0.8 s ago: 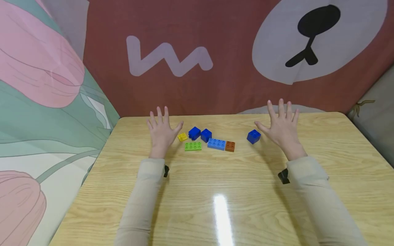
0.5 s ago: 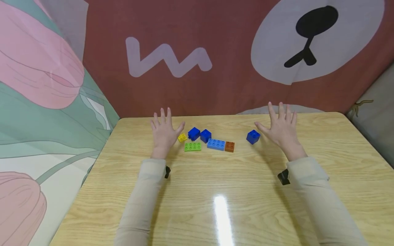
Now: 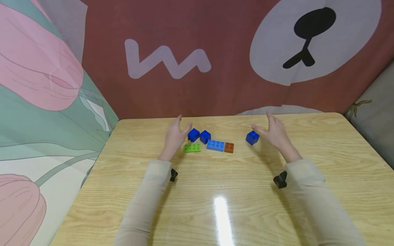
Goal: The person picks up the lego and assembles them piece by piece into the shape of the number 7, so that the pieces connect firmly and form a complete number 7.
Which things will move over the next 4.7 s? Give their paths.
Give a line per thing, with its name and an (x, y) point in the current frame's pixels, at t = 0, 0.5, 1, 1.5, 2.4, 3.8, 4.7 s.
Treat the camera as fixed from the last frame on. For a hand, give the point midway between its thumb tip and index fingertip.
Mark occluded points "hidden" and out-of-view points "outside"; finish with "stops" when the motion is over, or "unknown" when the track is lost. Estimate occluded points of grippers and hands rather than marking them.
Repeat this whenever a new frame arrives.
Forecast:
dark blue square brick: (252, 138) (252, 138) (252, 138) (253, 138) (249, 138) (223, 148) (221, 150)
left hand: (188, 119) (201, 128) (207, 132) (207, 134) (207, 135) (202, 131) (205, 132)
right hand: (262, 118) (256, 128) (255, 134) (256, 137) (252, 136) (227, 147) (223, 149)

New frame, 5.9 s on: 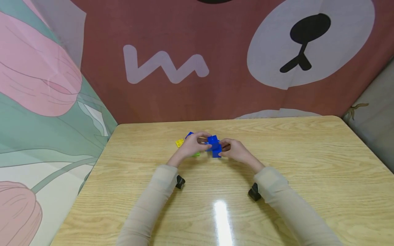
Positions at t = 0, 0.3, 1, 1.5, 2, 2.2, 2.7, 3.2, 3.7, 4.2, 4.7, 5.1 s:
left hand: (214, 141) (214, 141) (216, 141) (217, 140) (217, 141) (217, 142) (217, 141) (218, 141) (200, 129) (193, 133) (193, 137) (194, 137)
right hand: (220, 149) (220, 149) (219, 140) (220, 141) stops

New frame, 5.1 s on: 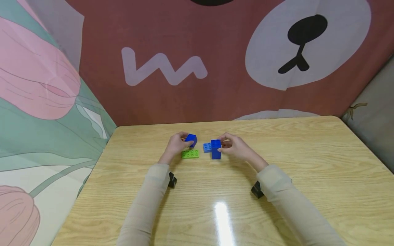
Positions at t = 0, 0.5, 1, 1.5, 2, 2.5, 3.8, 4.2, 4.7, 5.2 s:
dark blue square brick: (191, 140) (192, 136) (195, 135) (198, 134) (202, 132) (209, 135) (213, 138) stops
left hand: (193, 138) (192, 133) (195, 133) (199, 132) (203, 128) (213, 132) (215, 135) stops
right hand: (220, 146) (220, 146) (219, 145) (218, 144) (216, 135) (215, 134) (217, 135) stops

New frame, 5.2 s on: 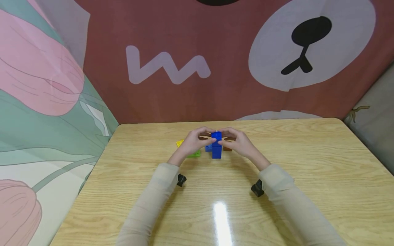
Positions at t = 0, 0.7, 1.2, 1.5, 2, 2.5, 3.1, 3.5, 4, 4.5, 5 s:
lime green flat brick: (195, 154) (195, 154) (195, 154) (195, 154) (195, 154) (195, 154) (195, 154) (192, 154) (194, 150) (195, 134) (202, 129)
left hand: (218, 136) (218, 137) (215, 135) (202, 134) (191, 143) (190, 148) (191, 154) (190, 155) (191, 151) (192, 135) (199, 132)

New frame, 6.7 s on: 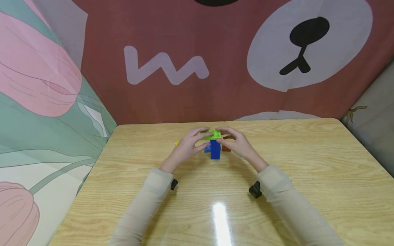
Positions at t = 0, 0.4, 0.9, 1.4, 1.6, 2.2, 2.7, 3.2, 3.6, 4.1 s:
left hand: (213, 140) (216, 140) (215, 140) (215, 140) (215, 140) (215, 140) (215, 140) (195, 126) (184, 135) (181, 143)

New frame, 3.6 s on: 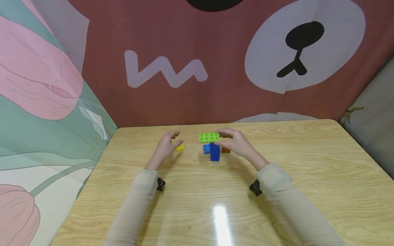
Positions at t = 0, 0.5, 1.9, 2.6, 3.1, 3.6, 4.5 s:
dark blue square brick: (215, 158) (215, 158) (215, 158) (212, 158) (209, 158) (207, 157) (203, 157)
dark blue square brick: (215, 152) (215, 152) (215, 152) (212, 151) (209, 152) (207, 151) (203, 151)
dark blue square brick: (214, 146) (214, 146) (214, 146) (211, 145) (208, 145) (206, 145) (201, 145)
lime green flat brick: (209, 137) (209, 137) (209, 137) (206, 138) (203, 137) (201, 138) (197, 138)
small yellow brick: (180, 147) (180, 147) (180, 141) (185, 138) (187, 138) (186, 138) (181, 138)
left hand: (183, 136) (181, 145) (182, 142) (188, 139) (191, 139) (193, 139) (189, 140)
right hand: (216, 137) (216, 137) (217, 137) (214, 137) (210, 138) (209, 137) (206, 138)

